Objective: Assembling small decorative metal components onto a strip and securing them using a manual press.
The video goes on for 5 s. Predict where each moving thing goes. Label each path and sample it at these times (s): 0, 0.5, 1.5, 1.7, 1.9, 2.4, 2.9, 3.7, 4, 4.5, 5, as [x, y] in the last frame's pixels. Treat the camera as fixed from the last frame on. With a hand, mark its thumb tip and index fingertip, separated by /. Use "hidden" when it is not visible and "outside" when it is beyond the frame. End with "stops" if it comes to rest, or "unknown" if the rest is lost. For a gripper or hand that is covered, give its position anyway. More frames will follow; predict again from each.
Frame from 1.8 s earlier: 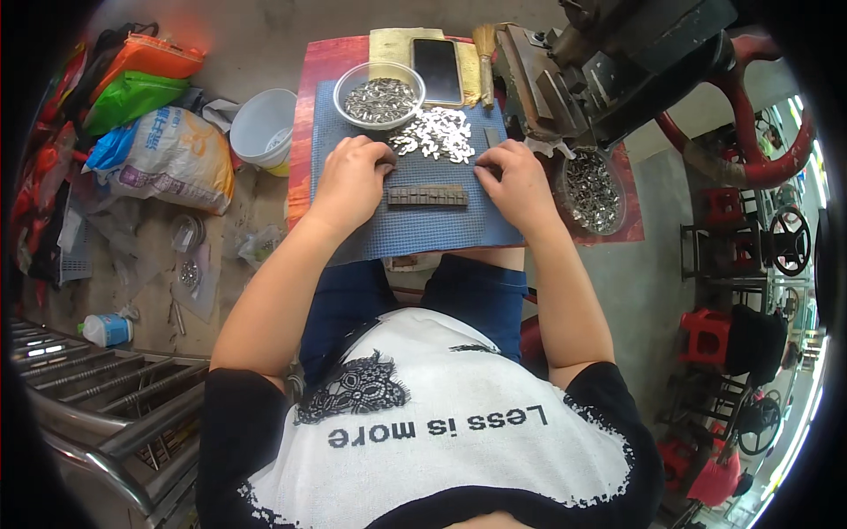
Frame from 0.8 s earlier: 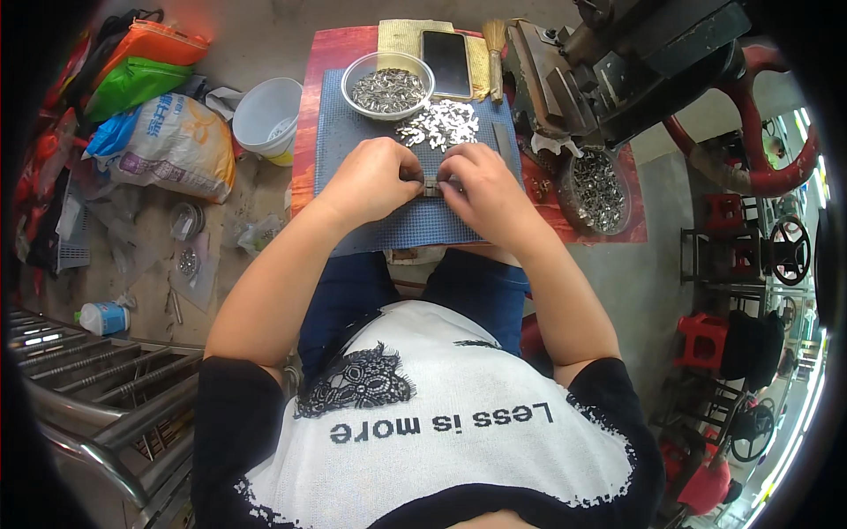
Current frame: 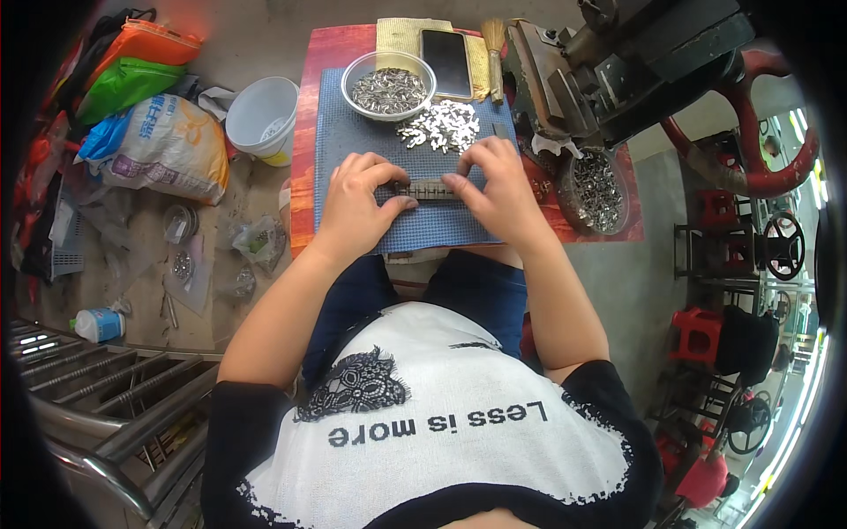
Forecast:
slotted metal jig bar: [427, 190] [423, 190] [435, 192] [435, 192] [435, 192] [435, 192] [435, 192] [435, 192] [401, 184] stops
left hand: [410, 203]/[403, 185] [408, 178]/[397, 151] [398, 97]/[405, 85] [400, 95]/[404, 85] [398, 87]/[400, 80] [401, 84]/[403, 75] [397, 79]/[397, 69] [390, 87]/[370, 74] [405, 194]/[394, 177] stops
right hand: [450, 181]/[464, 175] [430, 192]/[458, 174] [448, 155]/[461, 140] [431, 97]/[439, 93] [401, 76]/[414, 88] [403, 73]/[414, 79] [394, 67]/[408, 77] [399, 68]/[401, 75] [406, 177]/[416, 169] [413, 179]/[419, 169] [413, 180]/[424, 174]

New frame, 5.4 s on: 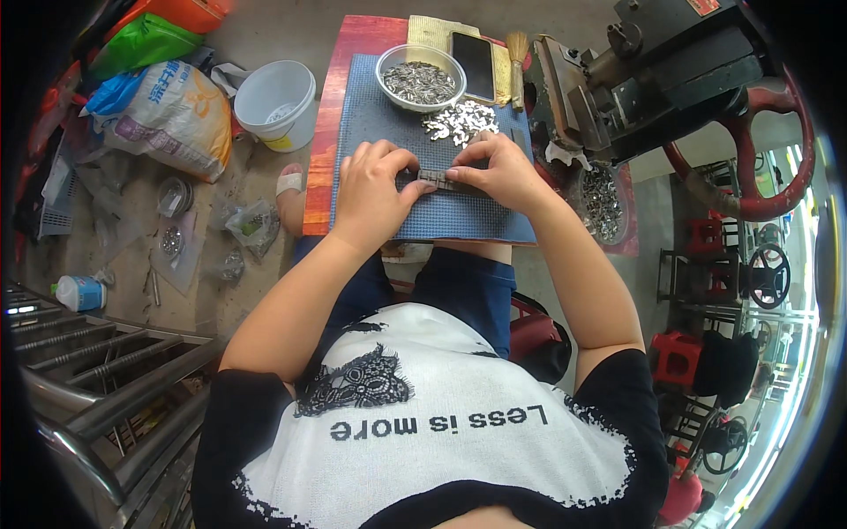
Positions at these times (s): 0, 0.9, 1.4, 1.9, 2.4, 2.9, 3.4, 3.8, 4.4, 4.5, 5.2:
slotted metal jig bar: [435, 180] [448, 180] [452, 184] [453, 186] [448, 185] [441, 187] [450, 190] [574, 118] [571, 115] [572, 116] [569, 93]
flat grey metal strip: [520, 143] [520, 143] [520, 143] [520, 143] [458, 174] [454, 178] [469, 181] [596, 117] [592, 115] [593, 116] [586, 92]
left hand: [426, 186]/[413, 172] [425, 185]/[411, 169] [424, 188]/[411, 174] [427, 189]/[412, 174] [417, 171]/[412, 170] [427, 179]/[411, 172] [426, 192]/[417, 170] [580, 158]/[562, 67] [588, 159]/[570, 67] [590, 159]/[571, 65] [582, 126]/[553, 36]
right hand: [449, 176]/[455, 168] [470, 181]/[473, 171] [486, 182]/[487, 178] [520, 132]/[524, 134] [478, 194]/[476, 174] [466, 196]/[464, 180] [469, 204]/[470, 186] [597, 121]/[606, 121] [595, 112]/[592, 119] [597, 112]/[595, 122] [767, 182]/[783, 192]

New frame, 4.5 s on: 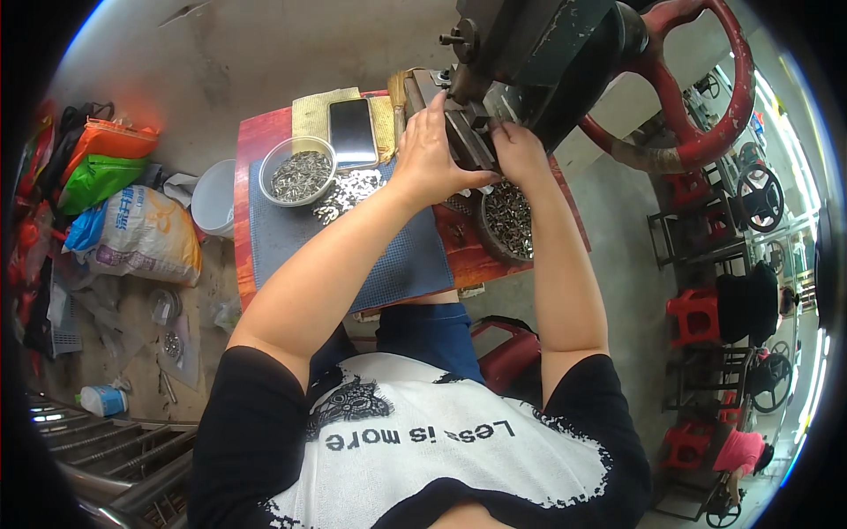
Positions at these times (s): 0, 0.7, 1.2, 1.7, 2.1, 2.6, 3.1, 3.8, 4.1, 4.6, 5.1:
slotted metal jig bar: [464, 139] [453, 116] [457, 114] [463, 141] [507, 159] [488, 196] [423, 225] [343, 264] stops
flat grey metal strip: [470, 136] [457, 113] [461, 111] [469, 138] [515, 159] [501, 198] [414, 210] [394, 211] [383, 212] [363, 213] [363, 213]
left hand: [489, 179]/[437, 91] [474, 147]/[418, 66] [478, 143]/[430, 69] [488, 182]/[428, 97] [515, 204]/[490, 89] [494, 235]/[482, 131] [415, 223]/[400, 175] [328, 272]/[316, 246] [365, 277]/[344, 223] [328, 274]/[321, 255] [327, 239]/[324, 230]
right hand: [489, 124]/[495, 132] [709, 109]/[732, 110] [678, 134]/[692, 136] [668, 135]/[686, 137] [625, 158]/[629, 172] [543, 202]/[548, 203] [530, 195]/[517, 200] [374, 209]/[374, 192] [365, 211]/[353, 193] [354, 213]/[352, 206] [345, 241]/[341, 235]

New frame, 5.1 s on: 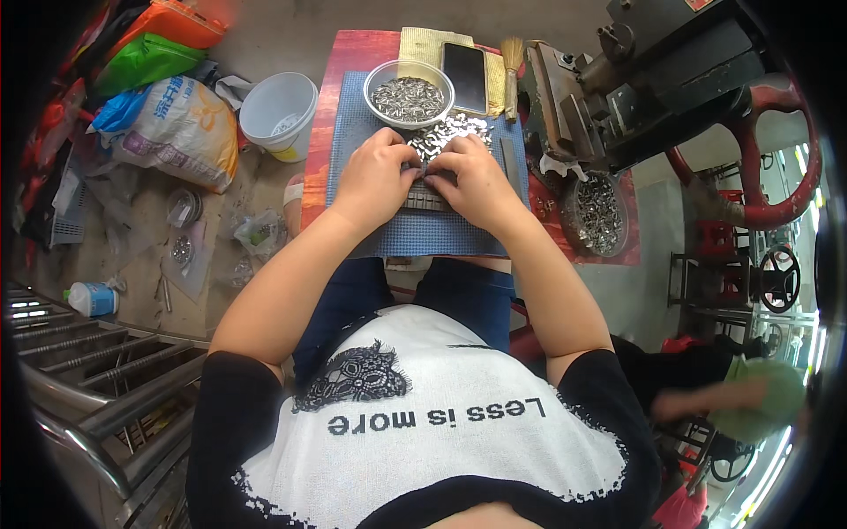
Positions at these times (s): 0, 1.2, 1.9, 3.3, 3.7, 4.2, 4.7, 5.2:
left hand: [414, 172]/[412, 162] [428, 170]/[429, 161] [428, 175]/[429, 168] [421, 173]/[426, 168] [435, 167]/[435, 158] [425, 165]/[420, 155] [421, 191]/[417, 182] [421, 196]/[419, 189]
right hand: [433, 180]/[432, 172] [463, 177]/[463, 165] [470, 189]/[473, 179] [458, 177]/[458, 164] [459, 206]/[460, 195] [460, 170]/[462, 166] [446, 207]/[446, 197] [446, 167]/[450, 159]

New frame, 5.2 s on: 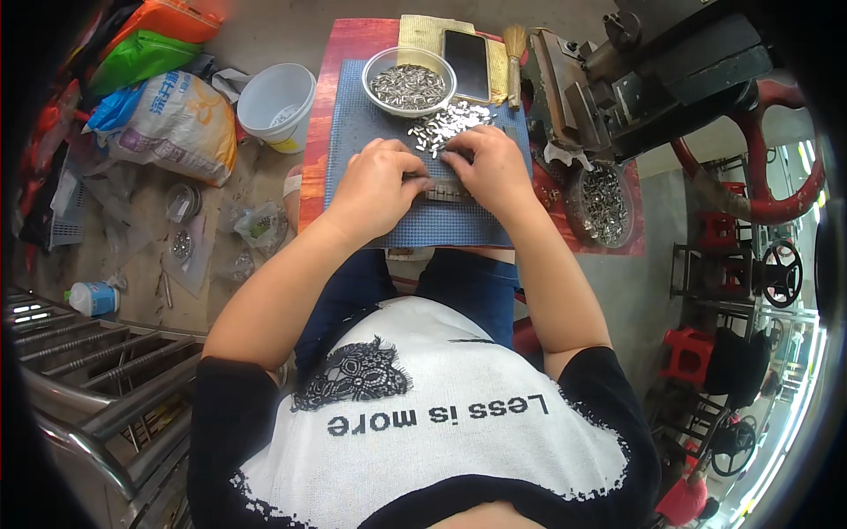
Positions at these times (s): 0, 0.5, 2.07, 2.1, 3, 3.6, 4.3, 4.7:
left hand: [423, 187]/[420, 180] [426, 156]/[429, 151] [419, 99]/[422, 86] [419, 98]/[421, 86] [417, 82]/[419, 69] [422, 81]/[409, 71] [421, 83]/[406, 71] [415, 92]/[401, 79]
right hand: [448, 158]/[453, 149] [439, 200]/[437, 189] [474, 159]/[479, 156] [475, 152]/[478, 149] [418, 69]/[429, 77] [416, 61]/[421, 65] [415, 70]/[419, 77] [415, 72]/[420, 78]

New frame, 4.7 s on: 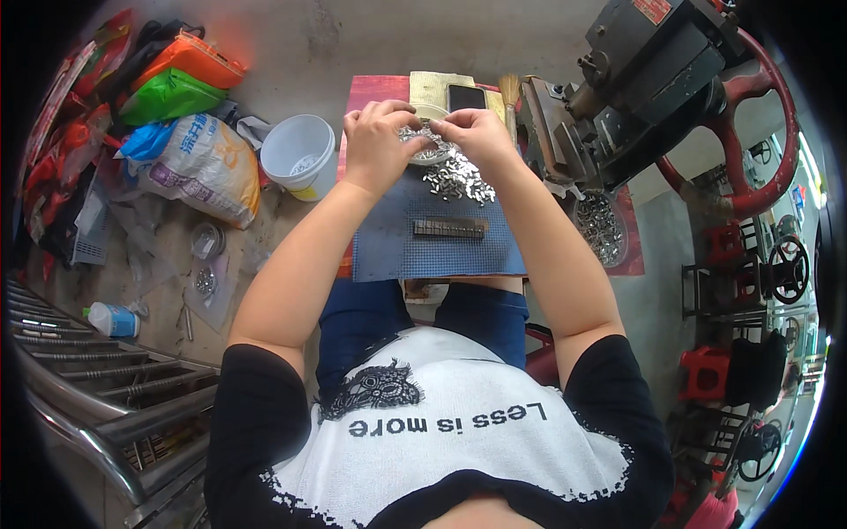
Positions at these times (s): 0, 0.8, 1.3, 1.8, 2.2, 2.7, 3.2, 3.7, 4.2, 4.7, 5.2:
slotted metal jig bar: [449, 229] [418, 225] [429, 227] [426, 226] [434, 227] [438, 226] [445, 227] [451, 228] [441, 227] [452, 228] [451, 228]
left hand: [428, 142]/[416, 130] [427, 232]/[407, 213] [426, 235]/[413, 224] [426, 235]/[413, 223] [426, 236]/[413, 224] [427, 235]/[412, 222] [426, 235]/[412, 223] [425, 235]/[411, 222] [425, 237]/[412, 224] [427, 235]/[413, 223] [422, 230]/[411, 222]
right hand: [428, 124]/[432, 129] [424, 218]/[431, 211] [437, 220]/[443, 212] [425, 220]/[437, 215] [448, 222]/[454, 213] [453, 224]/[460, 216] [471, 225]/[477, 217] [483, 224]/[485, 217] [455, 223]/[457, 215] [480, 130]/[481, 125] [515, 198]/[528, 193]

